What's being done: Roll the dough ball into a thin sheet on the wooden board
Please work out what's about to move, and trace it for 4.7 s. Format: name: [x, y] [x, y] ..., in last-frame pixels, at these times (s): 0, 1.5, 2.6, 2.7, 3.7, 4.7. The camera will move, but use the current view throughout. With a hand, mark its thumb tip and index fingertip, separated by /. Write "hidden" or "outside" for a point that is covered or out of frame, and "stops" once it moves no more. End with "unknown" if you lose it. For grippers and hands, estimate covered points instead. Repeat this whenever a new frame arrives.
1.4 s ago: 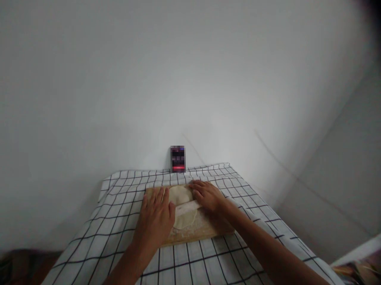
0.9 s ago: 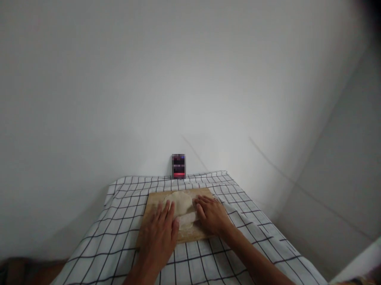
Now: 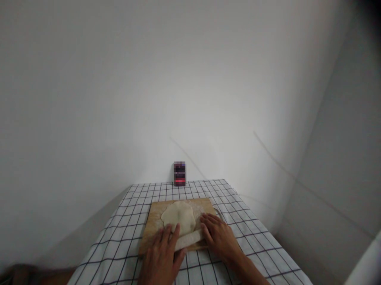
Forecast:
wooden rolling pin: [186, 240] [183, 225] [185, 220] [186, 217] [186, 221] [187, 218]
left hand: [180, 248]/[180, 227] [172, 221]/[173, 208] [178, 226]/[178, 213] [179, 221]/[180, 210] [184, 223]/[180, 207] [182, 221]/[181, 210]
right hand: [203, 225]/[199, 221] [195, 218]/[192, 213] [196, 206]/[199, 211] [193, 202]/[195, 206] [195, 202]/[192, 201] [191, 195]/[191, 198]

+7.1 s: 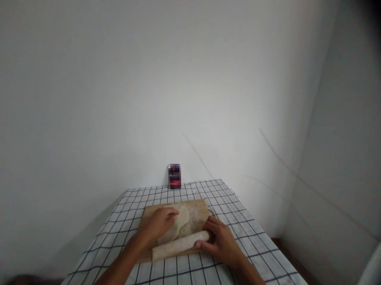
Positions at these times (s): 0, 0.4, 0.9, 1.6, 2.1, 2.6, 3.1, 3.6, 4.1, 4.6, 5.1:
wooden rolling pin: [182, 245] [183, 232] [172, 226] [172, 228] [172, 230] [174, 237] [175, 231] [175, 232] [174, 235] [174, 238] [174, 232]
left hand: [176, 215]/[180, 213] [164, 214]/[169, 219] [160, 214]/[165, 214] [160, 208]/[162, 213] [162, 210]/[163, 206] [163, 216]/[163, 210] [162, 213]/[162, 211] [165, 213]/[163, 207] [167, 217]/[166, 208] [168, 226]/[166, 214] [166, 220]/[165, 211]
right hand: [195, 245]/[201, 237] [194, 233]/[204, 234] [174, 219]/[189, 221] [182, 211]/[183, 212] [183, 218]/[185, 216] [188, 231]/[185, 223] [185, 209]/[185, 211] [188, 215]/[188, 214] [189, 223]/[187, 222] [191, 222]/[188, 220] [187, 212]/[187, 214]

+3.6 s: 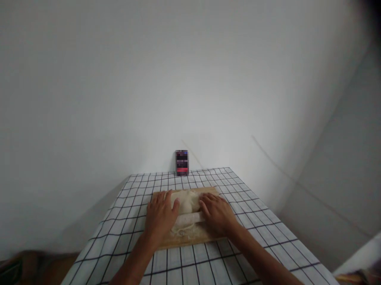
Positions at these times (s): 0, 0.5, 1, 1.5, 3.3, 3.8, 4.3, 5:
wooden rolling pin: [187, 219] [187, 223] [188, 226] [186, 219] [187, 212] [186, 209] [191, 222] [192, 218]
left hand: [175, 201]/[172, 193] [178, 205]/[176, 195] [180, 214]/[177, 201] [176, 207]/[175, 198] [172, 210]/[173, 199] [171, 208]/[174, 198] [181, 218]/[180, 202] [182, 213]/[178, 198]
right hand: [201, 202]/[199, 202] [204, 212]/[199, 209] [206, 211]/[200, 208] [200, 200]/[198, 202] [198, 197]/[195, 196] [195, 191]/[195, 192] [207, 210]/[201, 206] [204, 205]/[199, 201]

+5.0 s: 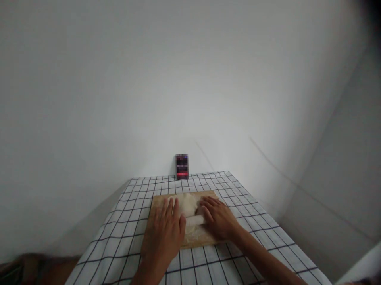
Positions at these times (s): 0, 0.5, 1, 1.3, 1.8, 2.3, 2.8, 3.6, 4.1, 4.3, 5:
wooden rolling pin: [191, 221] [188, 212] [188, 209] [191, 216] [187, 207] [193, 218] [189, 206] [188, 205] [192, 214] stops
left hand: [181, 217]/[178, 201] [176, 208]/[177, 201] [176, 205]/[173, 195] [183, 216]/[180, 202] [176, 207]/[177, 199] [186, 214]/[183, 200] unknown
right hand: [203, 208]/[199, 205] [197, 190]/[200, 199] unknown

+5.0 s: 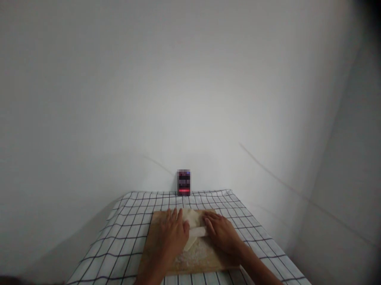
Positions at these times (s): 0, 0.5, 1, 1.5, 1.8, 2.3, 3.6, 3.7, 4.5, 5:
wooden rolling pin: [194, 232] [197, 242] [196, 249] [184, 223] [185, 226] [186, 237] [188, 232] [187, 228] [189, 236] [187, 229]
left hand: [183, 222]/[182, 211] [184, 235]/[183, 220] [185, 242]/[183, 225] [168, 223]/[173, 218] [170, 219]/[173, 214] [174, 236]/[177, 224] [178, 227]/[176, 216] [178, 223]/[175, 213] [179, 233]/[179, 220] [177, 222]/[177, 216]
right hand: [206, 220]/[202, 218] [210, 237]/[206, 236] [205, 247]/[210, 246] [192, 208]/[198, 218] [194, 208]/[194, 212] [200, 227]/[196, 223] [199, 218]/[195, 217] [197, 212]/[193, 213] [202, 225]/[197, 223] [196, 211]/[194, 213]

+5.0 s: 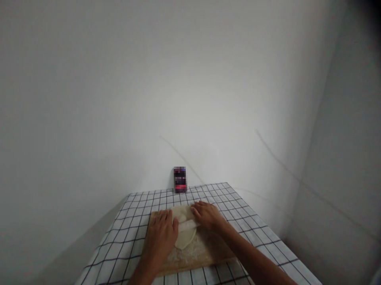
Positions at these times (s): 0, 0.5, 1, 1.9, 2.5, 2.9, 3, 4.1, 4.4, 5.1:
wooden rolling pin: [185, 226] [189, 234] [187, 224] [188, 224] [191, 231] [194, 241] [194, 246] [187, 237] [184, 222] [186, 224]
left hand: [174, 221]/[174, 215] [181, 234]/[178, 219] [176, 219]/[174, 211] [180, 219]/[175, 211] [188, 233]/[183, 217] [193, 250]/[192, 235] [188, 231]/[188, 223] [176, 215]/[182, 221] [175, 218]/[177, 216] [177, 229]/[179, 219]
right hand: [192, 208]/[191, 210] [200, 221]/[196, 218] [192, 206]/[190, 208] [191, 204]/[191, 204] [198, 216]/[195, 210] [200, 247]/[203, 232] [198, 254]/[206, 238] [199, 224]/[211, 227] [189, 200]/[197, 208] [195, 209]/[190, 207]

